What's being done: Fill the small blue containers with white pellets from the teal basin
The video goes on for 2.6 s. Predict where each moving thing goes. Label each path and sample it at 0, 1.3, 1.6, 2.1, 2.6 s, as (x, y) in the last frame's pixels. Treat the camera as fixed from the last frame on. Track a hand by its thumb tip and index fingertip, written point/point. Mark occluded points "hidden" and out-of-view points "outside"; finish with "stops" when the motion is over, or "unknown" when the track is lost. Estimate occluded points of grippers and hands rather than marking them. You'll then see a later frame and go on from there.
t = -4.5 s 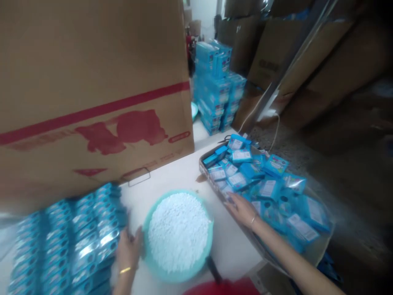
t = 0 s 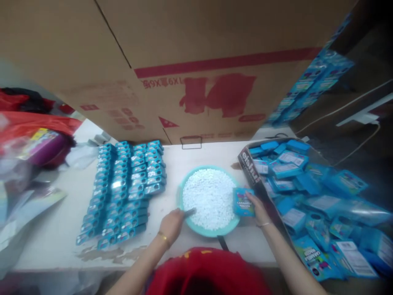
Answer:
small blue container: (243, 202) (235, 201) (221, 202) (227, 204) (244, 200)
right hand: (244, 193)/(242, 187) (237, 209)/(237, 199) (228, 211)/(223, 200) (229, 210)/(226, 198) (244, 208)/(246, 199)

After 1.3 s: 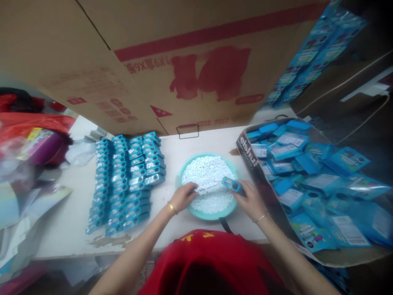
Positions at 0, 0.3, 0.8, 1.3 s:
small blue container: (232, 184) (217, 187) (224, 188) (240, 183)
left hand: (198, 193)/(199, 189) (201, 195)/(202, 191) (194, 189)/(195, 189) (207, 191)/(208, 187)
right hand: (233, 192)/(234, 183) (225, 194)/(220, 184) (225, 194)/(222, 183) (240, 190)/(243, 182)

